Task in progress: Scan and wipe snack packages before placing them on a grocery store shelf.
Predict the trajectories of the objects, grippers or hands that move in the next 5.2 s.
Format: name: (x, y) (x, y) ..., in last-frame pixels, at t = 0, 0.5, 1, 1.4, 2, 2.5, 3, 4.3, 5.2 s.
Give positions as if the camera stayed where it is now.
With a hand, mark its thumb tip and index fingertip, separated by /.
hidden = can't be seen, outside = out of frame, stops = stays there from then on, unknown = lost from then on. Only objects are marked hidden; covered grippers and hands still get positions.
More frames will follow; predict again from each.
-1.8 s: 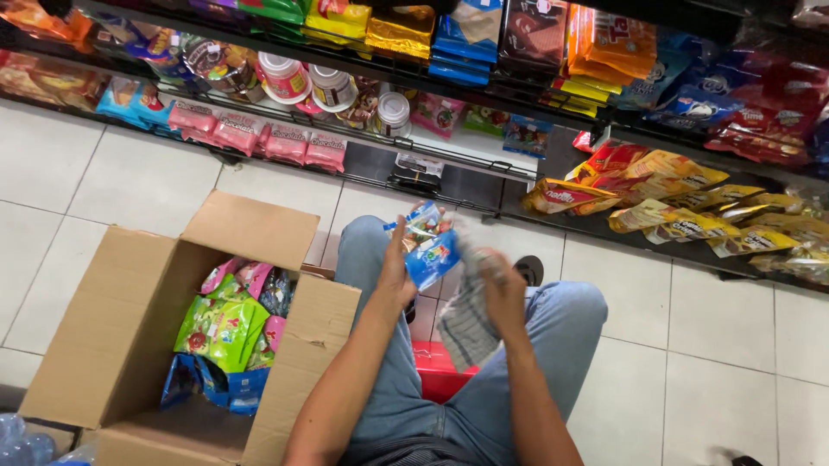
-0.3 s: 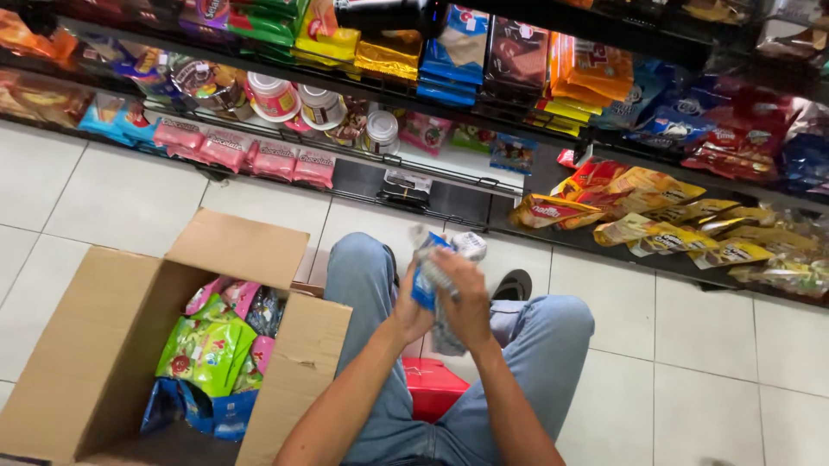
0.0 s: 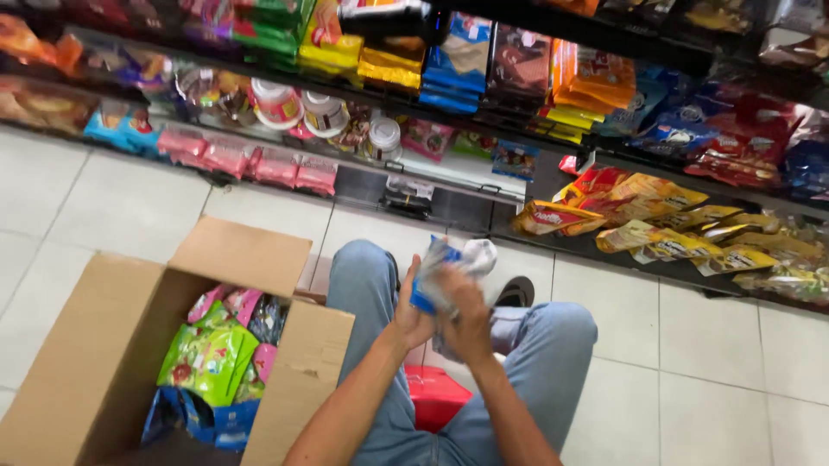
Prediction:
blue Yupi candy packet: (427, 278) (423, 270) (446, 293) (439, 273) (437, 306) (369, 230) (385, 234) (415, 225) (440, 317)
checkered cloth: (456, 282) (451, 301) (480, 307) (659, 329) (586, 357) stops
black barcode scanner: (386, 23) (386, 23) (386, 23) (386, 23) (386, 23) (386, 23) (380, 63) (452, 292) (505, 284)
left hand: (418, 266)/(451, 268) (396, 251)/(438, 241) (410, 260)/(460, 262) (412, 254)/(453, 232) (420, 277)/(448, 282) (363, 250)/(370, 240) (369, 246)/(379, 253) (405, 232)/(416, 235) (468, 292)/(469, 313)
right hand: (435, 300)/(436, 273) (443, 303)/(438, 274) (489, 284)/(491, 258) (682, 314)/(713, 310) (461, 307)/(466, 258) (387, 185)/(397, 155) (359, 45)/(377, 47) (447, 309)/(460, 295) (478, 299)/(487, 284)

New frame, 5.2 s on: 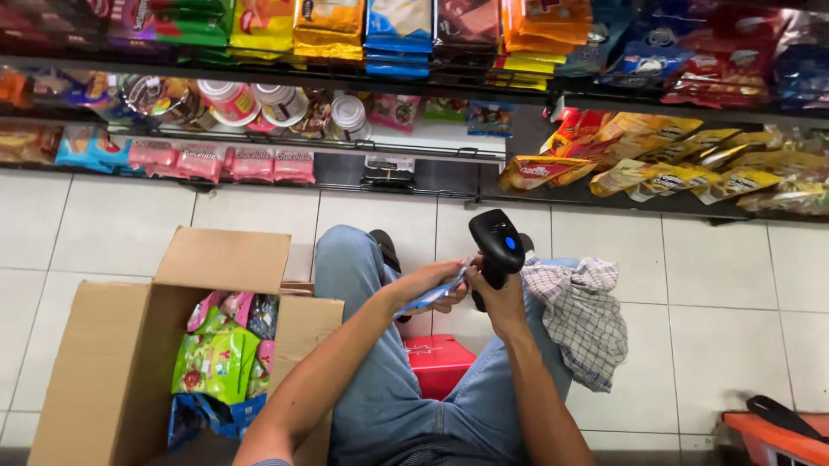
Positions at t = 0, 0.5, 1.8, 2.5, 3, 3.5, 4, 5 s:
blue Yupi candy packet: (434, 293) (444, 291) (486, 128) (489, 130) stops
black barcode scanner: (495, 251) (502, 256) (575, 264) (563, 265) (554, 266) (549, 266) (547, 265) (415, 274)
left hand: (459, 264)/(463, 285) (471, 279)/(479, 289) (476, 131)/(471, 125) (475, 131)/(474, 122) (470, 131)/(469, 124) (507, 152)/(501, 140) (506, 154)/(500, 137) (213, 245)/(225, 246)
right hand: (470, 270)/(478, 253) (473, 283)/(479, 254) (558, 265)/(562, 258) (548, 266)/(553, 259) (546, 265)/(547, 259) (542, 265)/(542, 259) (543, 265)/(542, 258) (410, 304)/(420, 266)

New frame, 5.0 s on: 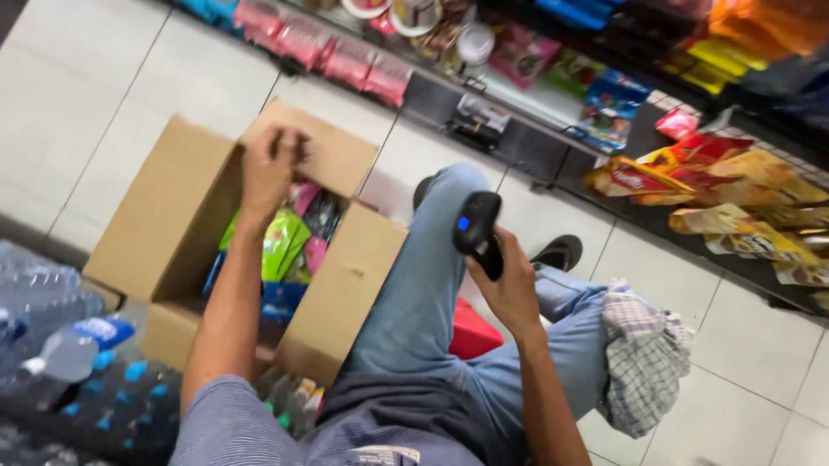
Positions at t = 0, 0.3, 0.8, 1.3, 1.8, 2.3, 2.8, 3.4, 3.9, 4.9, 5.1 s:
blue Yupi candy packet: hidden hidden hidden (235, 268) (226, 224) (529, 254) (552, 271) (543, 287) (539, 287) (544, 290) (562, 250)
checkered cloth: (644, 356) (644, 356) (644, 356) (613, 312) (635, 336) (701, 331) (649, 233) (645, 237) (630, 246) (651, 251) (613, 252)
black barcode scanner: (479, 232) (415, 208) (432, 225) stops
left hand: (301, 135)/(310, 140) (230, 205)/(237, 205) (248, 213)/(233, 198) (256, 283)/(243, 273) (226, 237)/(234, 212) (495, 212)/(512, 209) (543, 241)/(591, 239) (527, 232)/(592, 250) (529, 240)/(590, 255) (535, 248)/(588, 255) (521, 229)/(576, 240)
right hand: (468, 258)/(493, 225) (418, 238)/(428, 197) (459, 264)/(479, 212) (617, 313)/(649, 290) (670, 337)/(703, 326) (723, 342)/(767, 332) (579, 261)/(609, 223) (580, 268)/(607, 229) (565, 262)/(593, 228) (561, 269)/(592, 237) (537, 287)/(559, 252)

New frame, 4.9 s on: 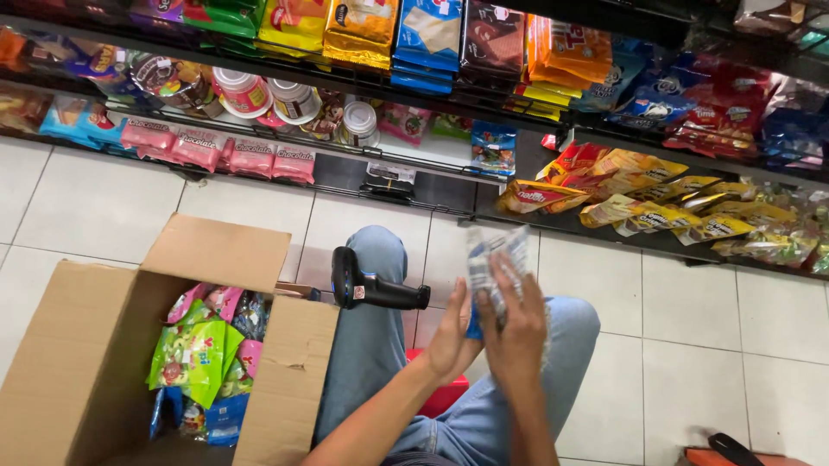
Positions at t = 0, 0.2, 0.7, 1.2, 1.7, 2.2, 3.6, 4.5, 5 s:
blue Yupi candy packet: (474, 315) (478, 276) (506, 307) (475, 268) (475, 259) (482, 276) (445, 267) (317, 273) (326, 238)
checkered cloth: (499, 269) (475, 276) (496, 366) (501, 342) (471, 278) (476, 279) (551, 339) (553, 366) (553, 366)
black barcode scanner: (369, 286) (369, 286) (369, 286) (369, 286) (369, 286) (369, 286) (369, 286) (369, 286) (420, 293)
left hand: (455, 280)/(502, 273) (439, 267)/(488, 264) (476, 295)/(493, 281) (423, 260)/(477, 258) (428, 279)/(467, 270) (436, 285)/(475, 278) (404, 273)/(443, 257) (298, 282)/(352, 250) (316, 259)/(308, 238)
right hand: (480, 293)/(495, 259) (464, 314)/(472, 279) (519, 325)/(530, 302) (501, 341)/(518, 313) (466, 326)/(466, 288) (485, 325)/(483, 297) (589, 325)/(616, 302) (390, 348)/(396, 287) (416, 320)/(425, 298)

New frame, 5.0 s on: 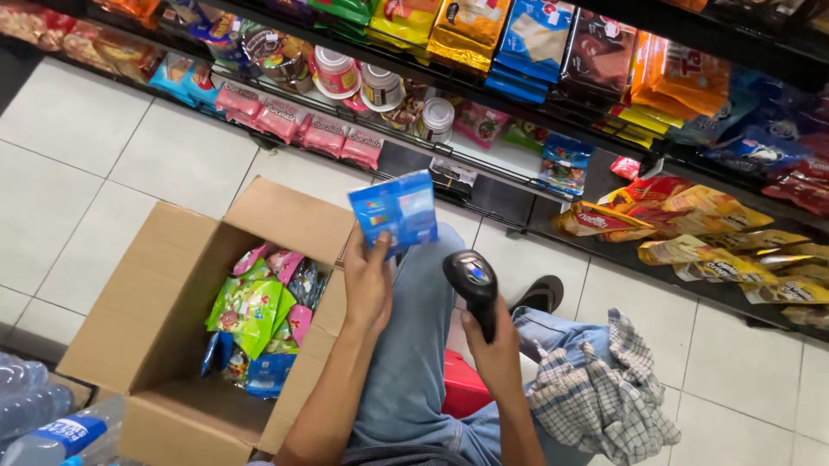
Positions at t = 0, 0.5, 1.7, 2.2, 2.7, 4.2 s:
blue Yupi candy packet: (395, 215) (413, 216) (473, 250) (476, 248) (480, 249) (517, 253)
black barcode scanner: (474, 287) (453, 301) (419, 314) stops
left hand: (383, 234)/(378, 212) (394, 239)/(405, 228) (460, 245)/(469, 235) (467, 243)/(476, 237) (468, 243)/(480, 236) (521, 263)/(543, 273)
right hand: (465, 313)/(477, 293) (450, 330)/(455, 313) unknown

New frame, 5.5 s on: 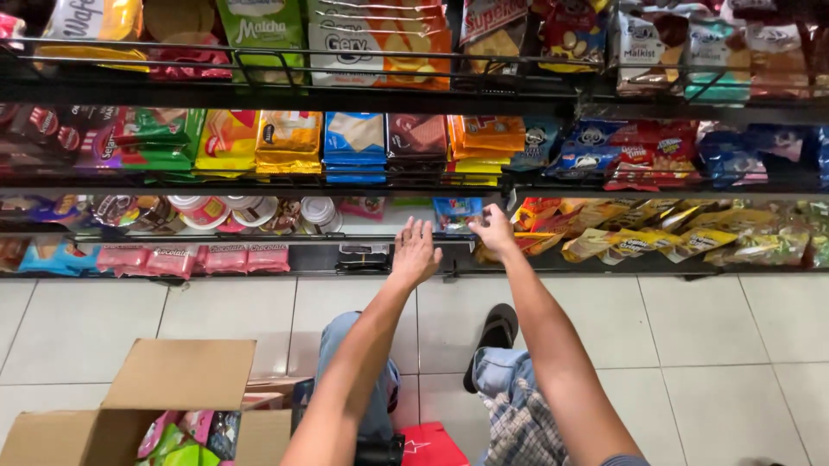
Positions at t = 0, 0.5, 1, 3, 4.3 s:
blue Yupi candy packet: hidden hidden hidden (346, 379) (412, 442)
checkered cloth: (521, 430) (521, 430) (521, 430) (450, 438) (417, 381)
left hand: (438, 250)/(427, 221) (450, 239)/(434, 216) (410, 254)/(391, 221) (316, 379)/(343, 356) (383, 416)/(414, 379)
right hand: (467, 223)/(476, 212) (471, 222)/(478, 216) (466, 241)/(482, 220) outside (436, 408)/(410, 368)

